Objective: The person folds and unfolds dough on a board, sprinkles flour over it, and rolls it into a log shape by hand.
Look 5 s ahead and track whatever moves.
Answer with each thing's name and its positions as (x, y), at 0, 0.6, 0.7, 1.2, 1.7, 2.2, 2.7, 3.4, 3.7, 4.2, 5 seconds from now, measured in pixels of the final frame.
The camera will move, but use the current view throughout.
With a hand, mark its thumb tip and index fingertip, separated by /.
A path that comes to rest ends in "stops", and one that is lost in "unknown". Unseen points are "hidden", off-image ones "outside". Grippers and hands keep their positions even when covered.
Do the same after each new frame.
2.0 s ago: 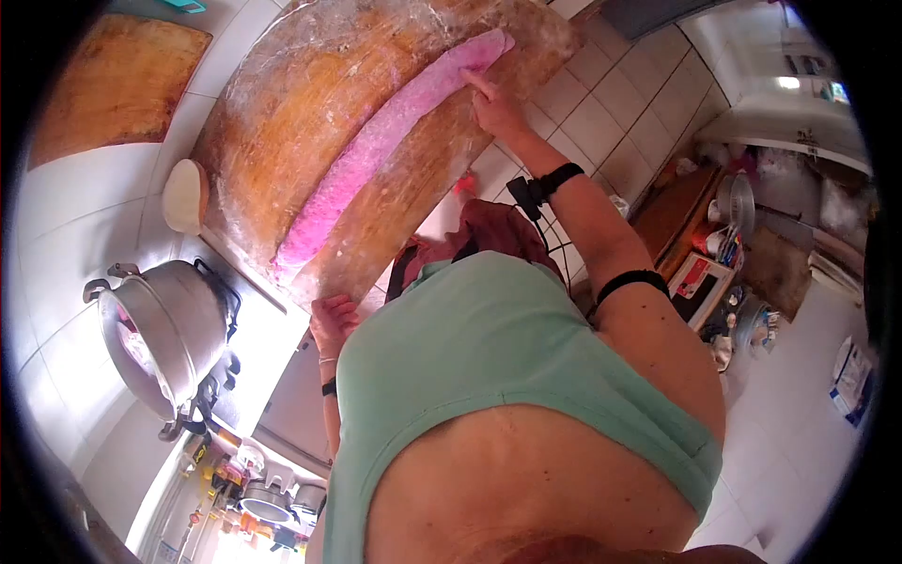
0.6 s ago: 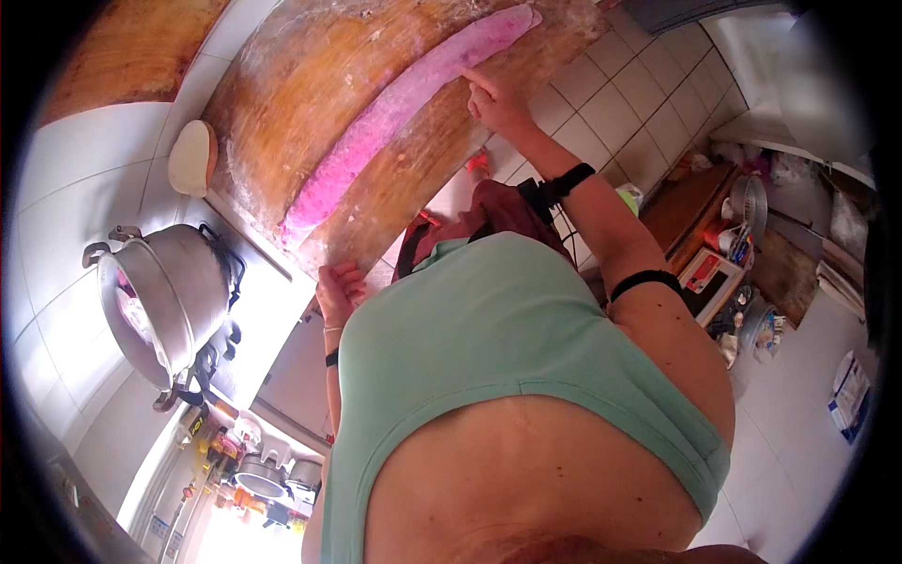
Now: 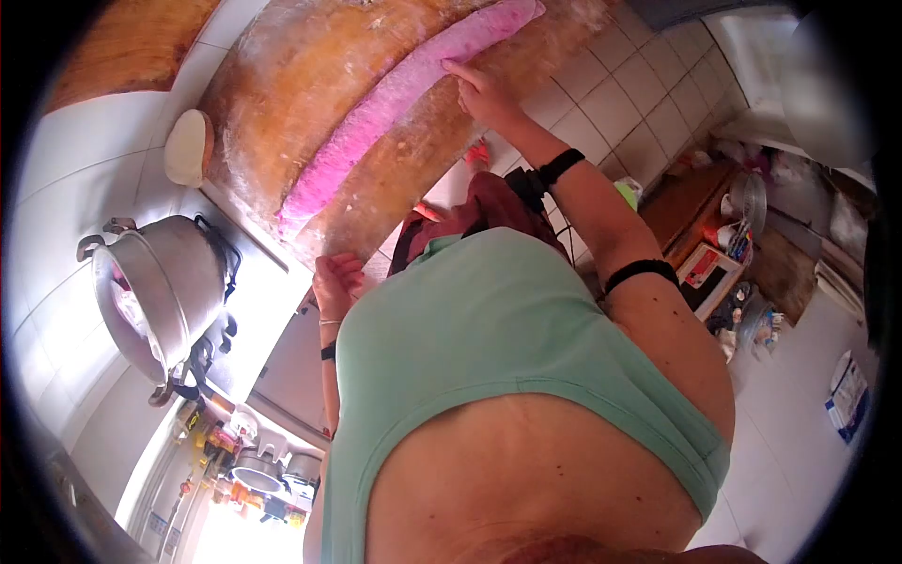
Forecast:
right hand: (459, 80)/(442, 67) (439, 100)/(422, 84) (439, 99)/(421, 82) (436, 102)/(418, 86) (420, 124)/(399, 108) (416, 120)/(396, 106) (395, 149)/(373, 131) (390, 159)/(368, 139) (378, 172)/(353, 153) (373, 172)/(354, 152) (353, 198)/(330, 178)

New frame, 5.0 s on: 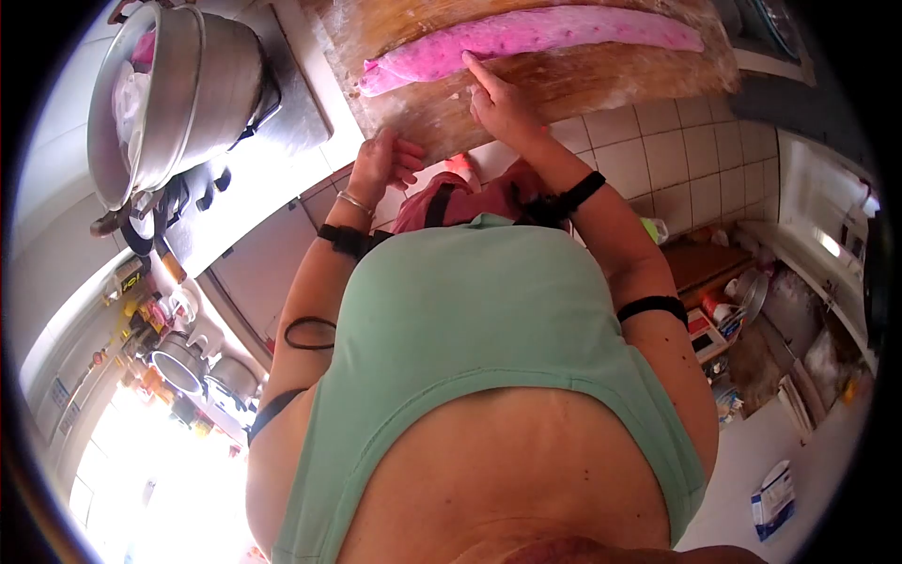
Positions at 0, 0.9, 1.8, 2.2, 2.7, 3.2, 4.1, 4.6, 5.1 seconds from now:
left hand: (394, 125)/(418, 152) (390, 131)/(419, 154) (392, 131)/(420, 156) (396, 114)/(397, 91) (410, 104)/(413, 60) (464, 82)/(470, 44) (545, 57)/(560, 23) (577, 49)/(591, 26) (600, 44)/(619, 23)
right hand: (475, 86)/(464, 54) (443, 105)/(431, 70) (437, 106)/(424, 74) (562, 113)/(546, 104) (623, 153)/(611, 144) (654, 166)/(643, 155) (692, 162)/(681, 150) (701, 160)/(690, 150) (705, 162)/(696, 151)

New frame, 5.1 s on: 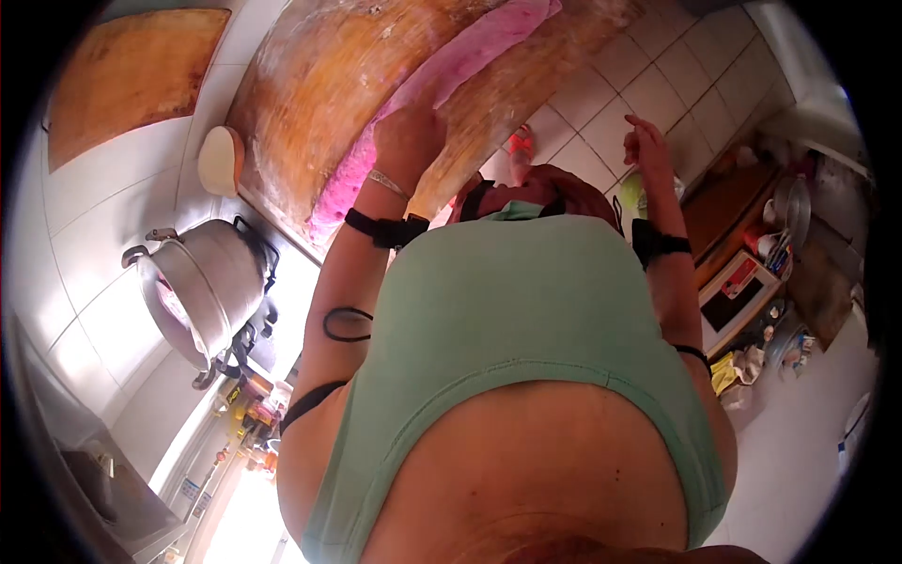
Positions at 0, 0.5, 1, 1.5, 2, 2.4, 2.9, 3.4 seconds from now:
left hand: (433, 114)/(437, 77) (454, 91)/(464, 58) (456, 59)/(460, 28) (450, 41)/(455, 12) (483, 47)/(492, 22) (483, 43)/(487, 14) (446, 126)/(441, 115) (429, 169)/(429, 163)
right hand: (637, 126)/(625, 118) (645, 126)/(632, 118) (654, 125)/(642, 117) (654, 121)/(641, 112) (657, 112)/(643, 104) (648, 86)/(636, 78) (564, 10)/(556, 6) outside

